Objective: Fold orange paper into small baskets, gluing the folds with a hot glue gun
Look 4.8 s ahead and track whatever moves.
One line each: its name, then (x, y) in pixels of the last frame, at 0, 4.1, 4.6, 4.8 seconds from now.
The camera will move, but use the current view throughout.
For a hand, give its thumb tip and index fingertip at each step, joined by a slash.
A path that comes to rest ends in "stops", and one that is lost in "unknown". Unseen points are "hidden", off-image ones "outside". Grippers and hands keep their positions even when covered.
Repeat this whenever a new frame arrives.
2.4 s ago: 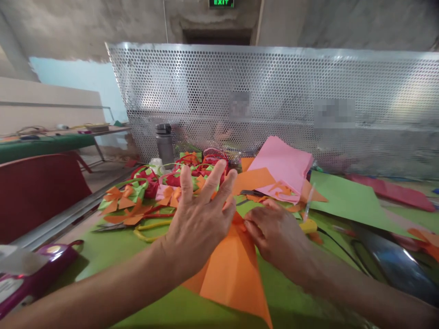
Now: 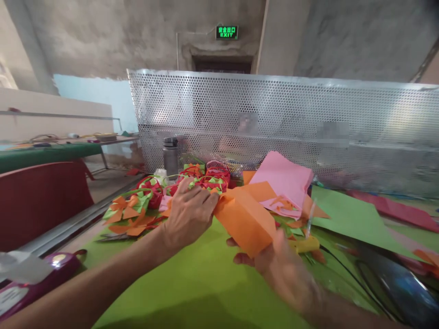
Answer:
creased orange paper sheet: (246, 220) (245, 225) (239, 237) (238, 241)
left hand: (212, 202)/(216, 203) (217, 209)/(229, 205) (228, 216)/(233, 206) (227, 216)/(234, 208)

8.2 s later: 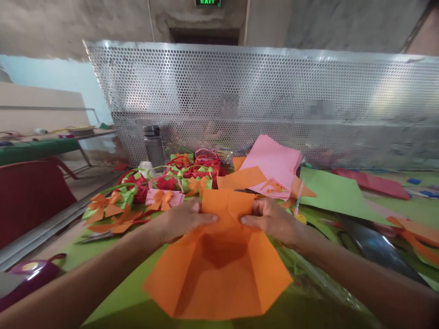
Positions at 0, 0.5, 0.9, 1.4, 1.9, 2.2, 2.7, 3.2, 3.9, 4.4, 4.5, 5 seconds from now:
creased orange paper sheet: (221, 258) (233, 274) (231, 277) (233, 278) (232, 284) (221, 286) (225, 295) (232, 295) (243, 309) (238, 312) (241, 315) (233, 311)
right hand: (238, 222)/(234, 221) (239, 231)/(233, 226) (235, 235)/(230, 232) (242, 236)/(247, 232) (250, 251)/(247, 243) (255, 283)/(240, 249) (238, 250)/(236, 243) (237, 242)/(236, 240) (232, 248)/(240, 249) (234, 247)/(244, 249) (233, 248)/(243, 250) (229, 250)/(243, 253)

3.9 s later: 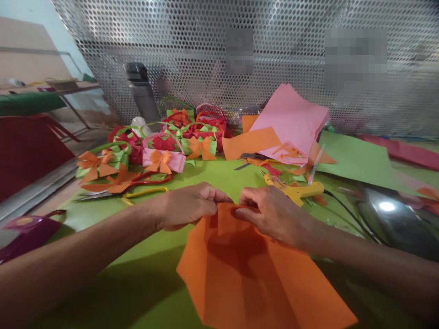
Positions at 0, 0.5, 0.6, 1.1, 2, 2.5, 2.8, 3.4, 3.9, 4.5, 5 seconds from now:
creased orange paper sheet: (248, 270) (244, 273) (246, 275) (239, 272) (244, 274) (243, 269) (249, 263) (247, 264) (246, 259) (256, 265) (262, 260)
left hand: (218, 216)/(240, 216) (234, 218)/(238, 221) (235, 214)/(236, 223) (230, 212)/(219, 227) (215, 226)/(224, 234) (224, 225)/(230, 232) (220, 227)/(255, 220) (230, 218)/(237, 232) (222, 218)/(244, 220) (228, 217)/(224, 221) (228, 224)/(242, 223)
right hand: (237, 212)/(246, 214) (240, 212)/(252, 214) (238, 213)/(250, 216) (235, 215)/(250, 219) (243, 214)/(247, 225) (244, 203)/(247, 214) (241, 201)/(246, 210) (238, 201)/(259, 214) (259, 217)/(238, 203) (251, 202)/(248, 213) (259, 204)/(255, 216)

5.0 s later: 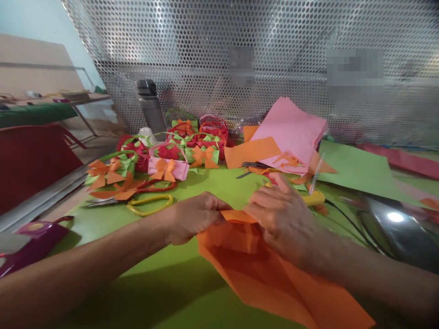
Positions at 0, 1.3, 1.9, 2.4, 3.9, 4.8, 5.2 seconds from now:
creased orange paper sheet: (264, 270) (243, 268) (244, 273) (253, 268) (249, 268) (249, 272) (248, 273)
left hand: (231, 232)/(245, 231) (219, 212)/(236, 220) (220, 218)/(235, 229) (226, 219)/(244, 205) (216, 222)/(234, 232) (219, 227)/(236, 240) (216, 224)/(227, 241)
right hand: (261, 213)/(257, 225) (245, 204)/(252, 209) (244, 217)/(246, 223) (248, 212)/(253, 223) (245, 213)/(253, 228) (249, 218)/(239, 227) (237, 216)/(254, 226)

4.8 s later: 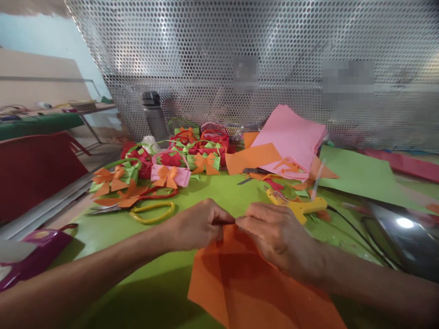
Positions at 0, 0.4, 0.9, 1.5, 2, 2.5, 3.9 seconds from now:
creased orange paper sheet: (252, 281) (251, 282) (254, 285) (253, 286) (251, 286) (258, 290) (273, 272)
left hand: (221, 234)/(238, 247) (218, 231)/(229, 249) (220, 232)/(233, 252) (214, 234)/(235, 250) (231, 233)/(228, 244) (229, 225)/(224, 238) (238, 221)/(247, 212)
right hand: (251, 226)/(241, 235) (238, 223)/(255, 234) (242, 227)/(247, 237) (243, 223)/(245, 235) (246, 224)/(247, 236) (243, 220)/(244, 230) (273, 211)/(279, 221)

